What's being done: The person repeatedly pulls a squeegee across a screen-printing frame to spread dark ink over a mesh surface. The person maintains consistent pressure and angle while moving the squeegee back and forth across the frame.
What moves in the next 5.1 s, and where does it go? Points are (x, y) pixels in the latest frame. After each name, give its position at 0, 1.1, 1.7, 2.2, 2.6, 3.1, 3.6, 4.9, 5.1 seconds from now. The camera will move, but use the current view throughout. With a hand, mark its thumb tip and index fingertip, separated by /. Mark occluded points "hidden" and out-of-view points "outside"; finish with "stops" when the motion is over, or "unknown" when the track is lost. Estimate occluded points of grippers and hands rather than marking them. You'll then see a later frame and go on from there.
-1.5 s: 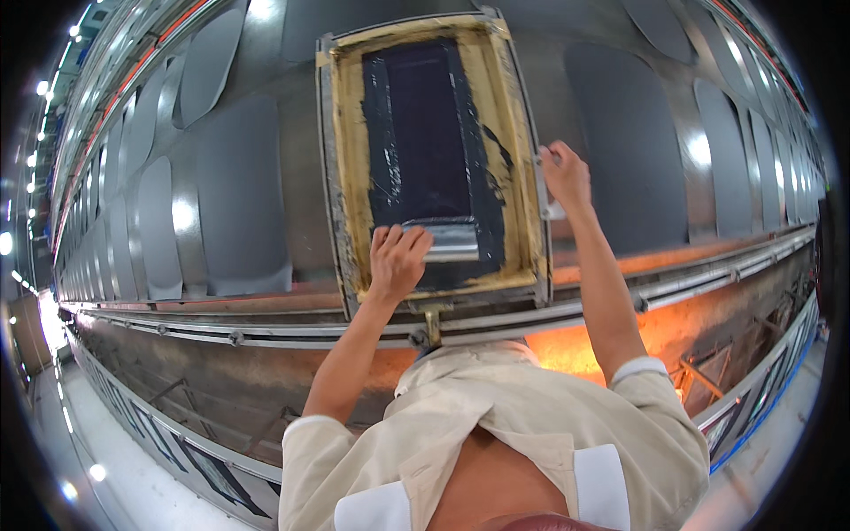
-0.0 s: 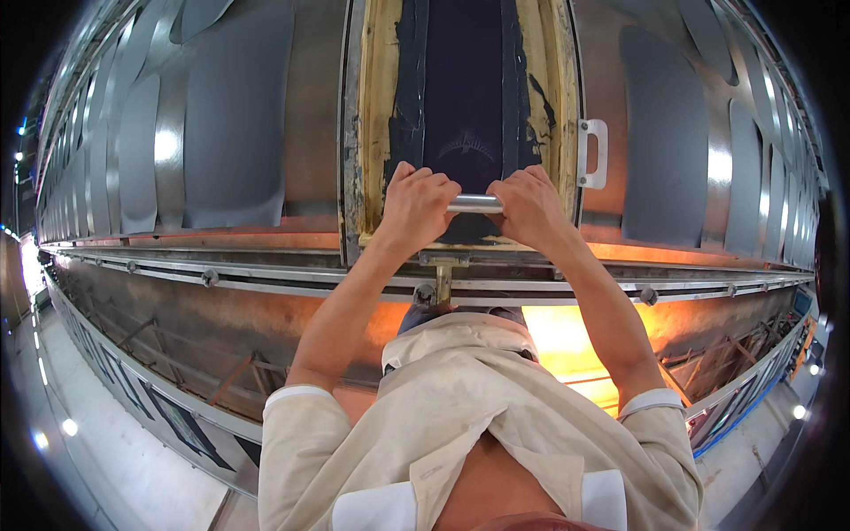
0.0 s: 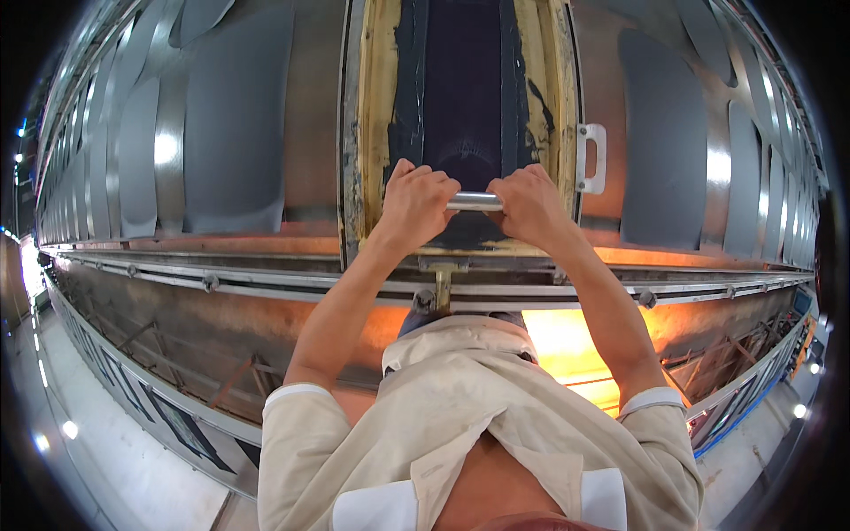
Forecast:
metal-handled squeegee: (465, 202) (473, 69) (478, 202) (341, 194) (236, 226) (242, 150) (255, 10) (239, 190) (215, 188)
screen-printing frame: (462, 96) (462, 96) (460, 91) (332, 82) (241, 113) (254, 108) stops
left hand: (447, 205)/(451, 197) (459, 78)/(453, 71) (453, 207)/(455, 198) (326, 203)/(328, 191) (231, 234)/(228, 223) (230, 159)/(232, 146) (250, 19)/(245, 14) (231, 184)/(241, 178) (213, 203)/(207, 198)
right hand: (494, 209)/(496, 201) (498, 82)/(503, 74) (592, 101)/(599, 107) (479, 72)/(488, 74) (338, 87)/(350, 86) (367, 122)/(386, 104) (410, 252)/(419, 243) (402, 242)/(404, 234) (396, 240)/(397, 232)

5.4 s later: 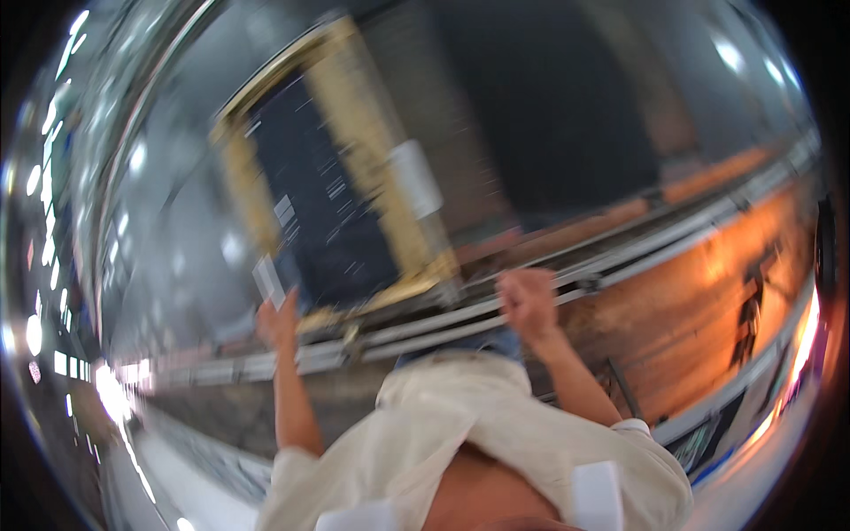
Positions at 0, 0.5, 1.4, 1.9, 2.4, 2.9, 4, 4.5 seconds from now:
metal-handled squeegee: (274, 288) (261, 305) (271, 301) (286, 235) (286, 192) (272, 136) (273, 71) (337, 229)
left hand: (293, 292)/(283, 302) (275, 307)/(267, 309) (286, 304)/(279, 307) (294, 246)/(288, 253) (293, 207)/(287, 211) (277, 152)/(272, 155) (270, 89)/(264, 81) (329, 238)/(322, 231)
right hand: (503, 288)/(502, 280) (486, 297)/(487, 284) (490, 296)/(491, 285) (509, 260)/(509, 256) (521, 248)/(527, 248) (529, 227)/(534, 232) (301, 62)/(305, 58) (362, 225)/(356, 218)

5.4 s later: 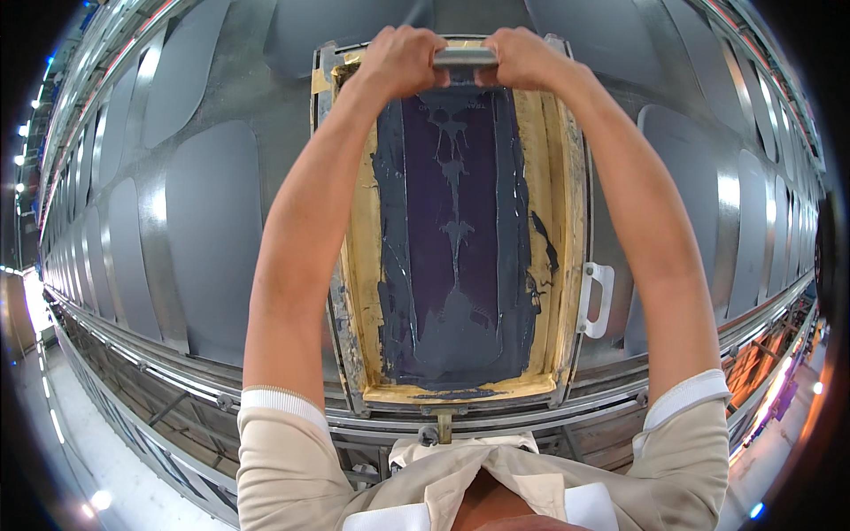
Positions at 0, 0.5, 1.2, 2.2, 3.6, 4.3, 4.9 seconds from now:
metal-handled squeegee: (460, 60) (466, 136) (491, 341) (260, 356) (220, 115) (253, 332) (221, 144)
screen-printing frame: (454, 223) (454, 223) (478, 219) (260, 237) (251, 252) stops
left hand: (444, 77)/(434, 62) (452, 153)/(445, 142) (472, 350)/(476, 340) (253, 359)/(251, 353) (214, 131)/(211, 116) (245, 335)/(238, 331) (213, 162)/(207, 150)
right hand: (484, 79)/(487, 65) (490, 155)/(496, 145) (607, 235)/(607, 232) (341, 244)/(356, 235) (236, 127)/(241, 111) (277, 338)/(272, 334) (242, 153)/(245, 140)

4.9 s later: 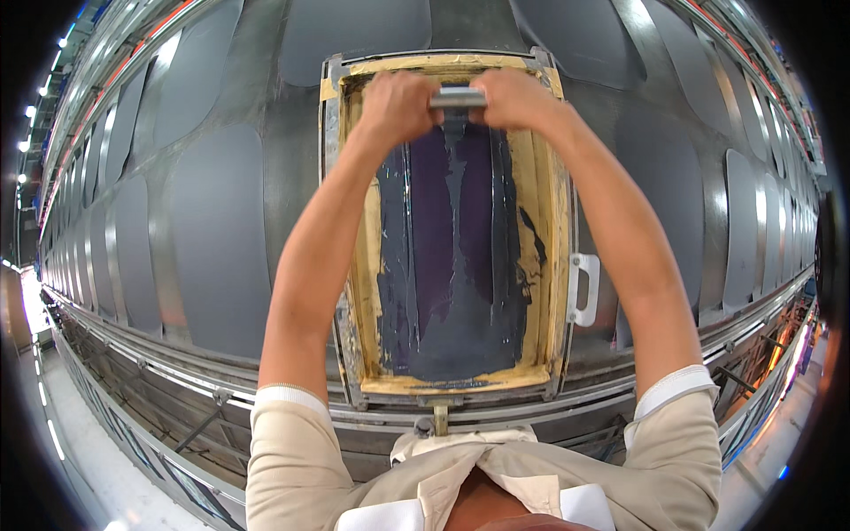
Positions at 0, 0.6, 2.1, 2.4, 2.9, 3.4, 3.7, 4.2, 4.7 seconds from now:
metal-handled squeegee: (452, 100) (453, 119) (243, 330) (239, 358) (219, 221) (216, 112) (219, 127) (237, 329) (218, 157)
screen-printing frame: (450, 226) (450, 226) (243, 234) stops
left hand: (437, 116)/(428, 100) (439, 137)/(435, 120) (238, 335)/(235, 328) (233, 361)/(230, 354) (208, 227)/(208, 217) (211, 130)/(211, 115) (214, 146)/(215, 128) (229, 326)/(225, 322) (213, 171)/(206, 163)
right hand: (482, 117)/(482, 105) (479, 138)/(478, 128) (326, 228)/(339, 231) (308, 231)/(320, 235) (303, 235)/(316, 236) (223, 121)/(231, 109) (234, 137)/(244, 127) (253, 329)/(251, 324) (231, 163)/(235, 154)

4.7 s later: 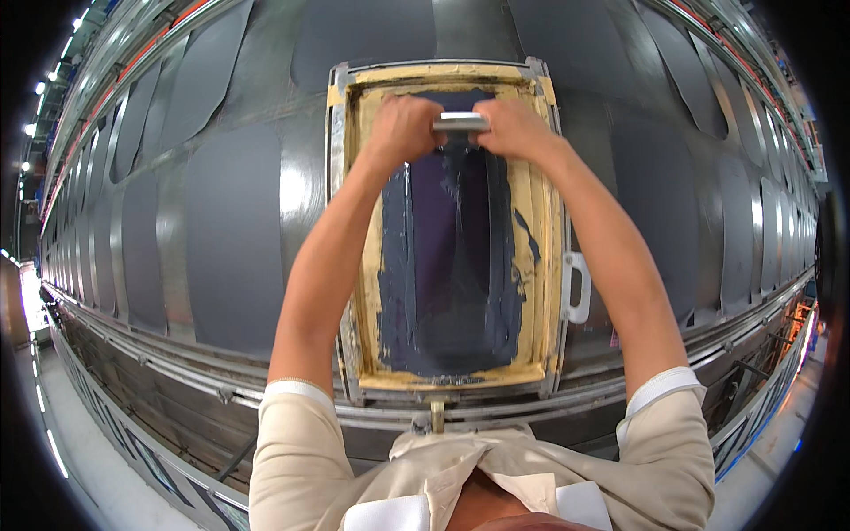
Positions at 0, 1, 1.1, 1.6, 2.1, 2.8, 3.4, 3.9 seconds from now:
metal-handled squeegee: (454, 125) (461, 331) (463, 346) (469, 346) (270, 332) (269, 281) (268, 101) (269, 214)
screen-printing frame: (448, 228) (448, 228) (448, 228) (459, 218) (274, 229) stops
left hand: (439, 140)/(431, 128) (445, 326)/(446, 319) (445, 347)/(447, 340) (444, 350)/(451, 342) (266, 339)/(263, 331) (254, 285)/(256, 277) (264, 117)/(263, 100) (266, 230)/(263, 214)
right hand: (476, 137)/(480, 129) (484, 331)/(485, 314) (490, 343)/(492, 319) (589, 224)/(593, 230) (371, 226)/(382, 231) (373, 231)/(386, 226) (286, 110)/(294, 95) (286, 225)/(290, 214)

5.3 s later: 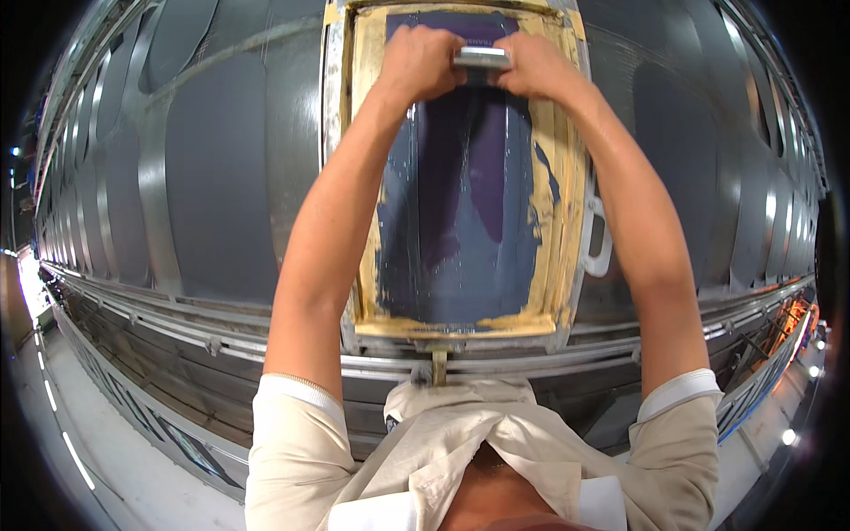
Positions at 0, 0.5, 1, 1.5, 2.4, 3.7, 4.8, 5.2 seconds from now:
metal-handled squeegee: (474, 58) (468, 289) (476, 296) (266, 303) (258, 67) (263, 258) (262, 189) (269, 295)
screen-printing frame: (461, 165) (461, 165) (456, 150) (260, 174) (272, 180) stops
left hand: (461, 75)/(452, 58) (446, 294)/(450, 285) (445, 298)/(448, 293) (256, 312)/(256, 305) (242, 82)/(243, 70) (253, 258)/(248, 252) (252, 199)/(248, 195) (259, 299)/(254, 288)
right hand: (496, 79)/(497, 68) (509, 266)/(518, 232) (616, 169)/(615, 177) (367, 163)/(381, 163) (271, 70)/(286, 39) (288, 259)/(285, 249) (284, 198)/(282, 186) (303, 244)/(321, 215)

